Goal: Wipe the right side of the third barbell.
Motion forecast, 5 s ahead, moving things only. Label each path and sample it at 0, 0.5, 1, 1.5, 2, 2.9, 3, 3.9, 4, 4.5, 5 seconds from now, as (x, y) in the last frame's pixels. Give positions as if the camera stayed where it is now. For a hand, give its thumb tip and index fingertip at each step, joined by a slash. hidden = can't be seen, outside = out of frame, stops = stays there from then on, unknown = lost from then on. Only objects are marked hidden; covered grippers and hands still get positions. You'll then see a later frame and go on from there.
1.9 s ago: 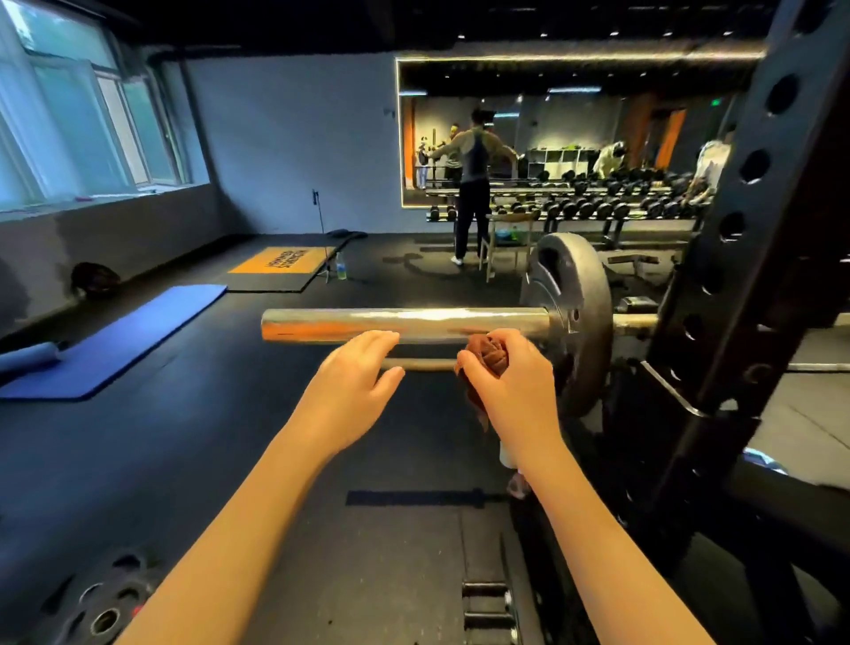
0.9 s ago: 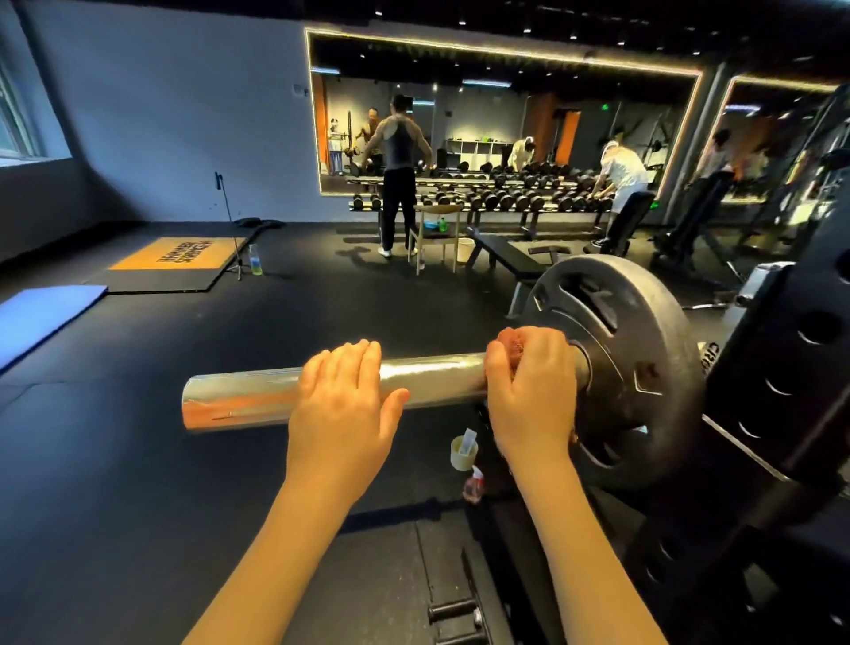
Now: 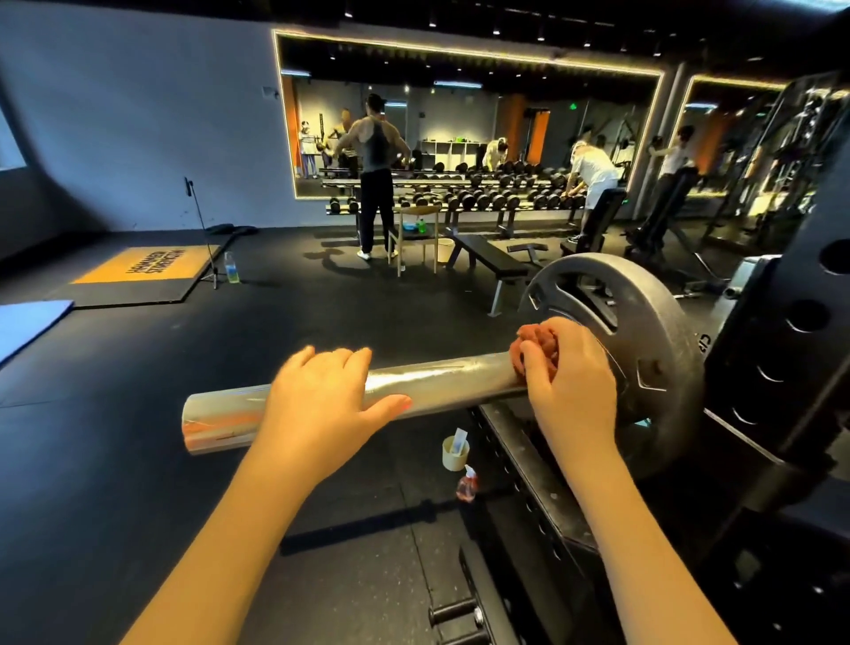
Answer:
reddish-brown cleaning cloth: (534, 350) (489, 359) (496, 368) (507, 355) (467, 371) (497, 357) (462, 371) (528, 353) (492, 364) (505, 359) (463, 368)
left hand: (407, 381)/(374, 323) (418, 402)/(381, 361) (403, 419)/(357, 391) (408, 405)/(363, 366) (365, 382)/(338, 360) (364, 385)/(341, 362) (366, 386)/(343, 363) (407, 389)/(385, 357) (406, 388)/(384, 356) (389, 401)/(380, 356) (363, 405)/(350, 358)
right hand: (522, 343)/(532, 331) (482, 341)/(476, 337) (500, 364)/(487, 353) (502, 340)/(495, 339) (469, 364)/(458, 358) (484, 347)/(483, 338) (464, 367)/(458, 349) (522, 352)/(519, 343) (485, 375)/(479, 358) (501, 348)/(494, 347) (454, 367)/(448, 358)

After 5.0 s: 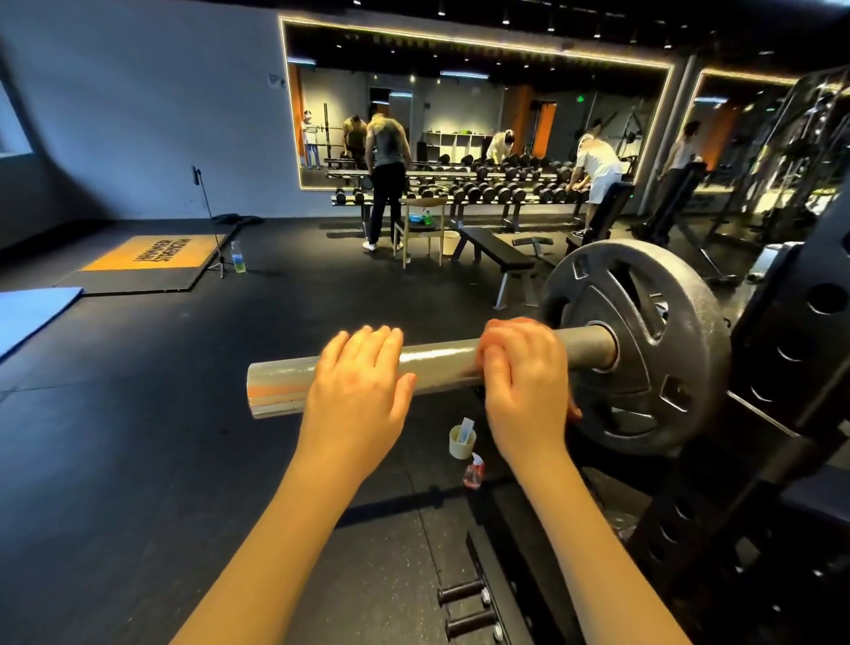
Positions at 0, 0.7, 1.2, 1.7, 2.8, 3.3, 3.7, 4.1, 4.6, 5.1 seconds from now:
reddish-brown cleaning cloth: (499, 344) (574, 346) (495, 353) (523, 338) (424, 357) (379, 360) (398, 360) (503, 348) (562, 343) (517, 349)
left hand: (405, 378)/(392, 335) (402, 382)/(386, 338) (403, 383)/(385, 338) (405, 377)/(396, 339) (310, 400)/(301, 346) (310, 402)/(299, 348) (318, 390)/(300, 352) (403, 375)/(384, 343) (405, 373)/(386, 339) (395, 382)/(391, 338)
right hand: (493, 343)/(483, 336) (562, 366)/(570, 334) (492, 381)/(482, 345) (524, 327)/(518, 319) (426, 355)/(425, 333) (367, 368)/(370, 344) (391, 379)/(388, 347) (499, 373)/(503, 340) (561, 358)/(560, 333) (501, 363)/(507, 333)

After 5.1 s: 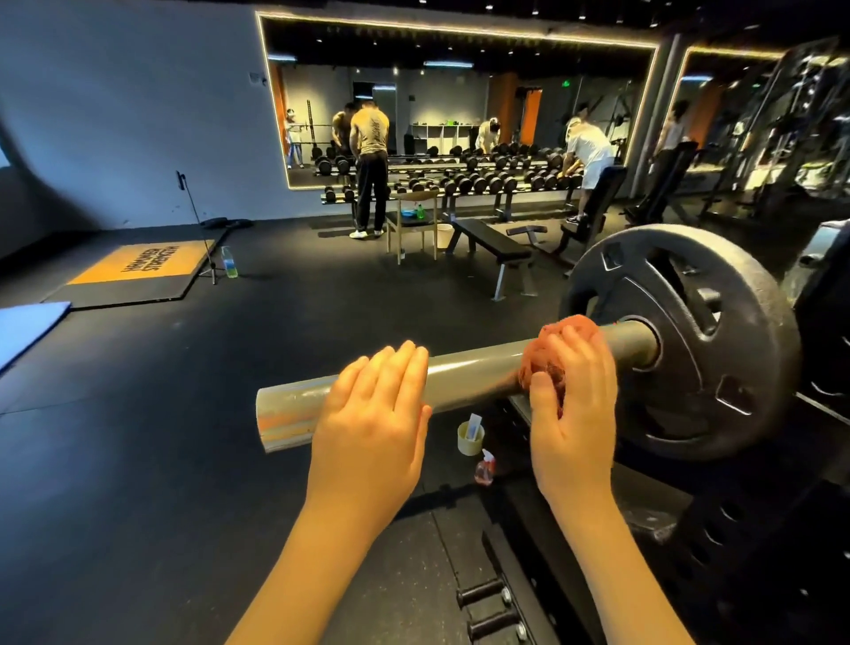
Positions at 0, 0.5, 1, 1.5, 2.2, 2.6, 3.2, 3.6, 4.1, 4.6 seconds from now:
reddish-brown cleaning cloth: (552, 354) (483, 383) (462, 369) (374, 369) (370, 379) (291, 375) (254, 377) (290, 371) (291, 375) (330, 408)
left hand: (421, 400)/(412, 349) (357, 416)/(365, 366) (312, 423)/(342, 367) (280, 434)/(310, 362) (272, 417)/(298, 354) (221, 425)/(280, 365) (259, 352)/(338, 348) (358, 336)/(393, 346) (392, 353)/(450, 368) (414, 369)/(451, 373)
right hand: (536, 371)/(539, 336) (475, 401)/(484, 353) (455, 369)/(474, 338) (358, 382)/(366, 356) (361, 379)/(368, 343) (292, 378)/(286, 346) (270, 376)/(239, 351) (302, 360)/(290, 344) (291, 371)/(305, 366) (310, 418)/(335, 397)

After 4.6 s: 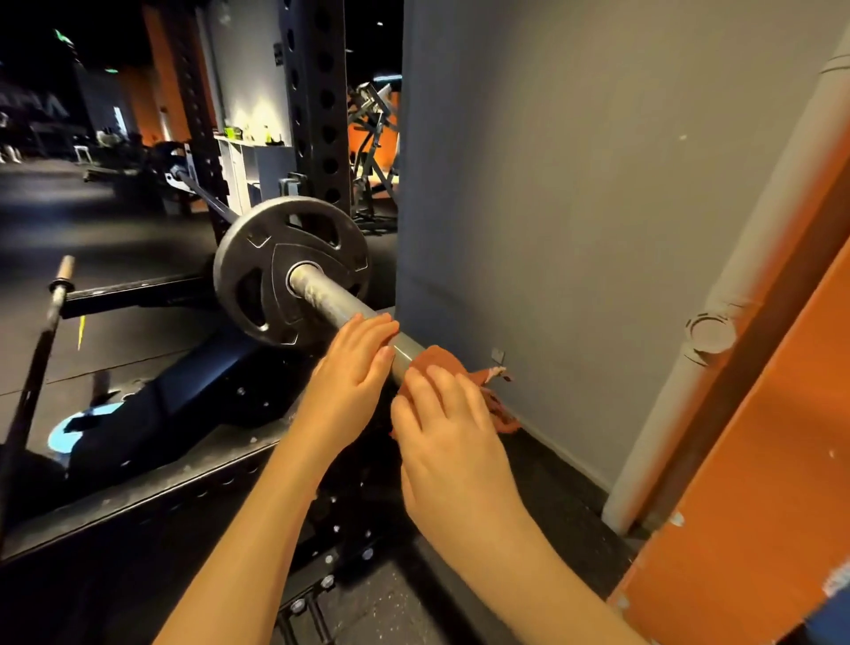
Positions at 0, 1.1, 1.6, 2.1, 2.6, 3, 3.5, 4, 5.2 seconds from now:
reddish-brown cleaning cloth: (445, 380) (427, 381) (435, 387) (417, 371) (370, 333) (351, 318) (328, 301) (318, 293) (329, 293)
left hand: (385, 343)/(396, 318) (357, 340)/(374, 301) (347, 335)/(373, 303) (342, 331)/(361, 296) (325, 311)/(345, 282) (300, 315)/(317, 290) (257, 253)/(269, 222) (239, 237)/(248, 203) (242, 237)/(252, 207)
right hand: (403, 474)/(406, 414) (405, 417)/(410, 357) (406, 424)/(422, 363) (380, 386)/(399, 341) (340, 324)/(355, 312) (322, 328)/(339, 301) (308, 321)/(318, 288) (302, 311)/(314, 280) (308, 312)/(321, 278)

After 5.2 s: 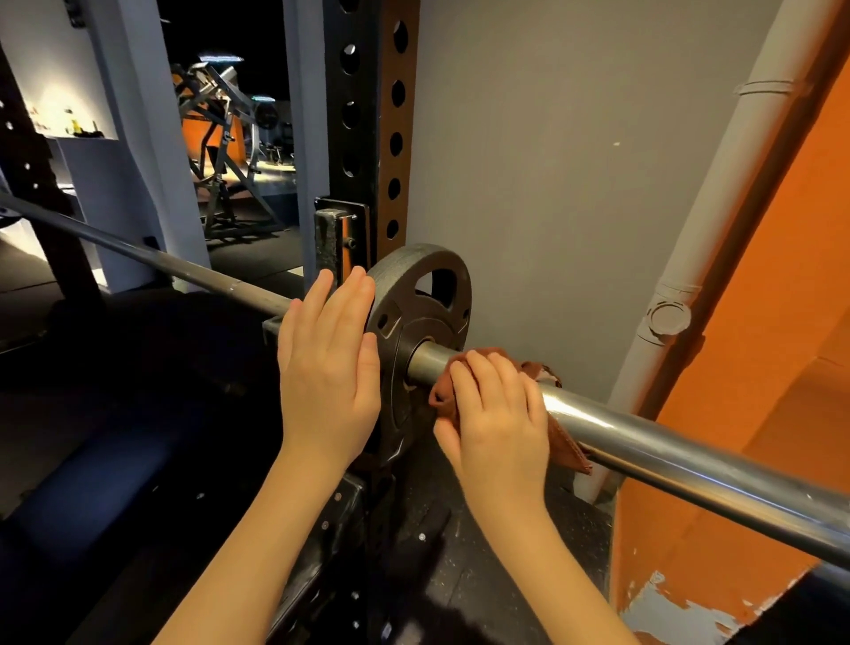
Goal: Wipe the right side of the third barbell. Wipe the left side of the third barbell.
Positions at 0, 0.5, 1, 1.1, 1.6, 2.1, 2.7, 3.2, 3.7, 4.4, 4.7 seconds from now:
reddish-brown cleaning cloth: (485, 386) (472, 384) (506, 396) (561, 411) (656, 465) (649, 464) outside outside outside hidden hidden
left hand: (362, 328)/(361, 275) (365, 328)/(362, 274) (393, 337)/(376, 282) (417, 358)/(405, 300) (506, 415)/(503, 368) (509, 414)/(500, 366) (668, 476)/(658, 428) (768, 517)/(733, 458) outside outside outside
right hand: (450, 417)/(466, 364) (429, 409)/(438, 359) (466, 389)/(480, 382) (515, 410)/(519, 398) (597, 412)/(595, 408) (592, 431)/(606, 418) outside outside outside unknown

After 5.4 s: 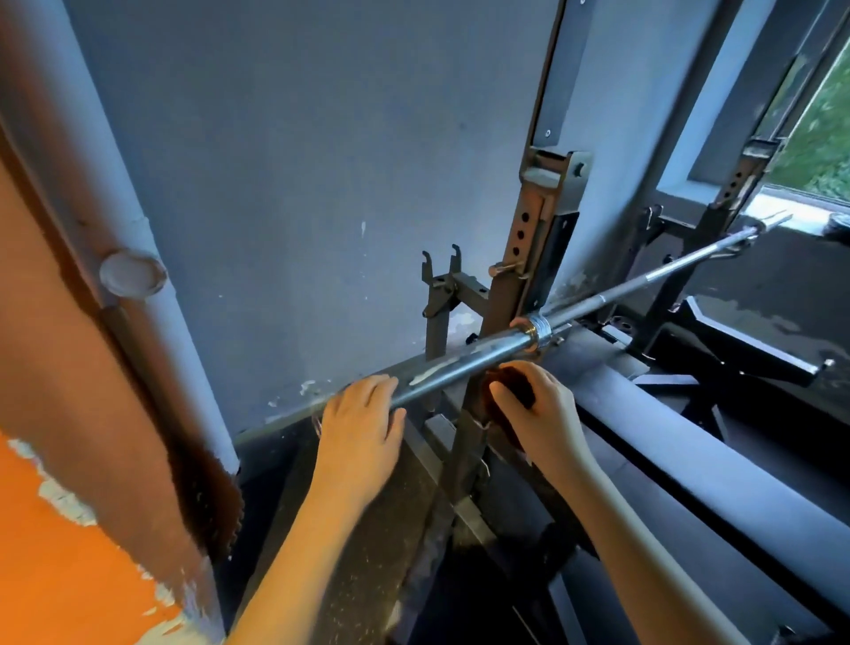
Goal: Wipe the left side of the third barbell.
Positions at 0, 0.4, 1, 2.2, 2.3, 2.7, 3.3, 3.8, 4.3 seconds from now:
reddish-brown cleaning cloth: (509, 394) (497, 353) (464, 348) (410, 372) (421, 367) (449, 355) (469, 349) (498, 335) (490, 340)
left hand: (404, 404)/(399, 373) (416, 389)/(401, 357) (395, 397)/(380, 372) (391, 421)/(371, 389) (392, 424)/(373, 390) (392, 421)/(373, 389) (445, 371)/(431, 348) stops
right hand: (496, 384)/(495, 368) (487, 347)/(489, 340) (453, 346)/(452, 347) (394, 372)/(391, 369) (405, 367)/(404, 364) (434, 354)/(438, 352) (464, 354)/(460, 342) (489, 348)/(489, 336) (489, 352)/(487, 341)

